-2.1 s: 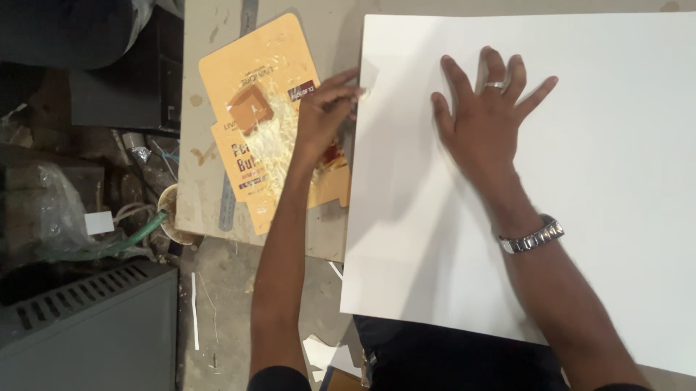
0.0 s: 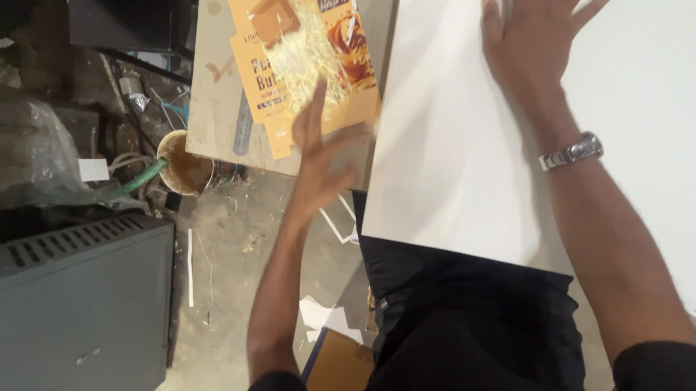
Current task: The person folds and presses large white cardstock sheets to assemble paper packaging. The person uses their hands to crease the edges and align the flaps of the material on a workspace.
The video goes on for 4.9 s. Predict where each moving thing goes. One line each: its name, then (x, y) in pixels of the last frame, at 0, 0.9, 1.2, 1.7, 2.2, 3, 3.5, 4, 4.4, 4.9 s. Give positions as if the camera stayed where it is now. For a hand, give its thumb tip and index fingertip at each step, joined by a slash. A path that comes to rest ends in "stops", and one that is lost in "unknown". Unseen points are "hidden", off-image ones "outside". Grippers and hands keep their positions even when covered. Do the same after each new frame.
large white cardstock sheet with dark lattice print: (555, 119) (555, 119) (555, 119) (555, 119) (555, 119) (562, 114) (527, 20) outside outside outside
left hand: (348, 174)/(367, 138) outside outside (377, 183)/(379, 178) (429, 272)/(419, 232) (490, 348)/(501, 317) (411, 234)/(385, 210) (417, 230)/(393, 217) (345, 179)/(316, 155) (309, 94)/(288, 68)
right hand: (496, 10)/outside (481, 3)/outside (483, 3)/outside (483, 12)/outside unknown

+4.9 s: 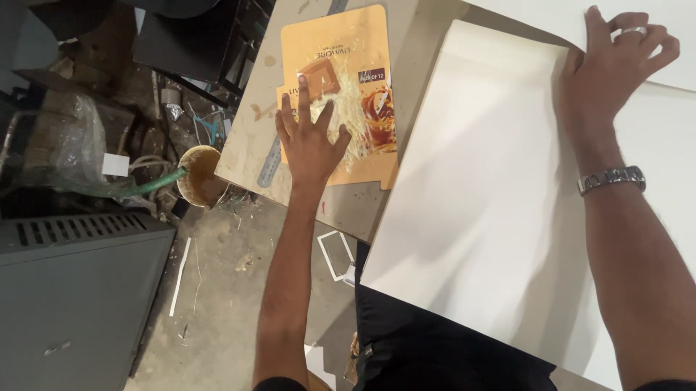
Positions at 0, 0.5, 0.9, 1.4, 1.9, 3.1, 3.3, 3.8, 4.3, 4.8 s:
large white cardstock sheet with dark lattice print: (604, 30) (572, 28) (535, 54) (570, 49) (585, 40) hidden hidden hidden hidden hidden
large white cardstock sheet: (560, 206) (560, 206) (560, 206) (560, 206) (560, 206) (560, 206) (560, 206) (583, 207) (567, 210) (558, 215)
left hand: (341, 131)/(329, 105) (343, 157)/(341, 142) (332, 236)/(303, 210) (341, 269)/(307, 238) (449, 297)/(421, 247) (389, 266)/(368, 245) (388, 260)/(362, 236) (438, 88)/(419, 43) (427, 86)/(418, 40) (424, 87)/(413, 42)
right hand: (592, 72)/(591, 36) (588, 64)/(584, 34) (562, 81)/(563, 75) (585, 59)/(588, 47) (605, 48)/(612, 37) (497, 77)/(526, 48) (496, 77)/(526, 48) (514, 70)/(539, 43) outside outside

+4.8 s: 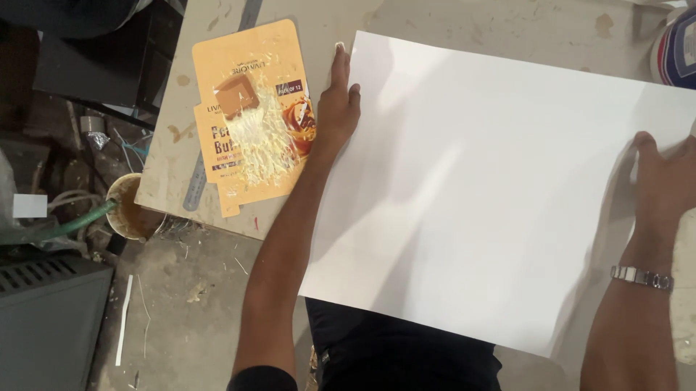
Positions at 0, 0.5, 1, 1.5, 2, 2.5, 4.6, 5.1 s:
large white cardstock sheet: (489, 195) (483, 183) stops
left hand: (354, 87)/(335, 45) (356, 85)/(330, 39) (366, 73)/(353, 33) (366, 60)/(364, 30) (355, 60)/(358, 45) (359, 47)/(368, 27) (303, 260)/(309, 258) (298, 265)/(312, 256)
right hand: (640, 148)/(667, 142) (483, 96)/(505, 67) (418, 86)/(428, 59) (421, 82)/(432, 53) (423, 81)/(433, 53) (425, 80)/(435, 51) (438, 98)/(437, 99) unknown

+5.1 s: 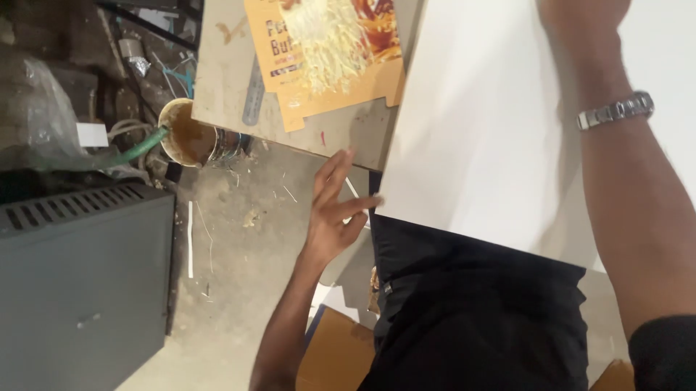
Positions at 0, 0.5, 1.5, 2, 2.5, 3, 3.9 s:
large white cardstock sheet: (560, 109) (560, 109) (560, 109) (560, 109) (560, 109) (560, 109) (598, 129)
left hand: (359, 209)/(378, 199) (386, 30)/outside outside (379, 100)/(407, 93) (369, 248)/(372, 240) (440, 250)/(488, 202) (461, 268)/(488, 194)

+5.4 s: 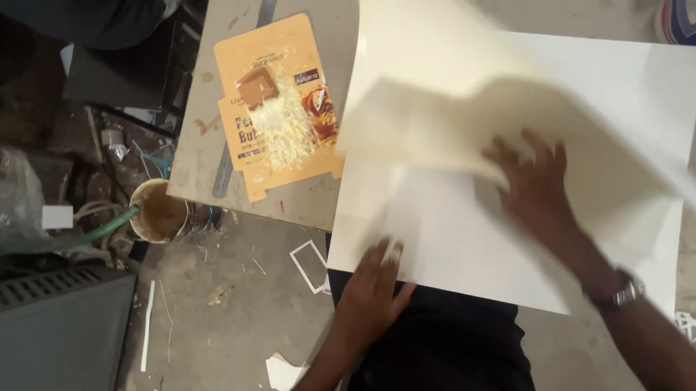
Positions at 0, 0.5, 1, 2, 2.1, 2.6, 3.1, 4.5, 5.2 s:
large white cardstock sheet: (500, 103) (540, 44) outside outside outside outside hidden hidden hidden
left hand: (413, 283)/(399, 250) (442, 225)/(423, 181) (445, 225)/(425, 183) (435, 217)/(416, 180) (436, 217)/(417, 180) (437, 215)/(417, 172) (359, 174)/(337, 145) (291, 162)/(279, 159) (284, 134)/(295, 109)

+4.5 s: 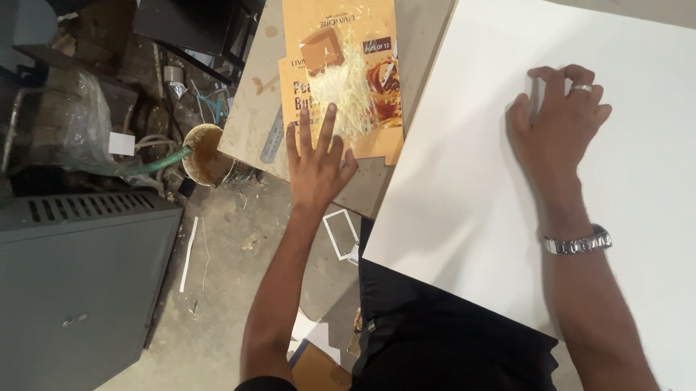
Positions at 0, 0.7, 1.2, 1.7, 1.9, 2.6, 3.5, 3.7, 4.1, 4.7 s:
left hand: (344, 150)/(332, 144) (344, 124)/(360, 98) (445, 22)/outside (460, 5)/outside (457, 9)/(461, 2) outside (409, 124)/(420, 121) (394, 163)/(407, 157) (374, 224)/(386, 220) (359, 249)/(377, 237)
right hand: (529, 111)/(536, 85) (528, 105)/(538, 79) (521, 103)/(535, 78) (521, 102)/(538, 72) (522, 101)/(538, 71) (524, 101)/(540, 72) (526, 110)/(540, 81) (530, 117)/(541, 86) (538, 119)/(557, 81) (548, 118)/(553, 107)

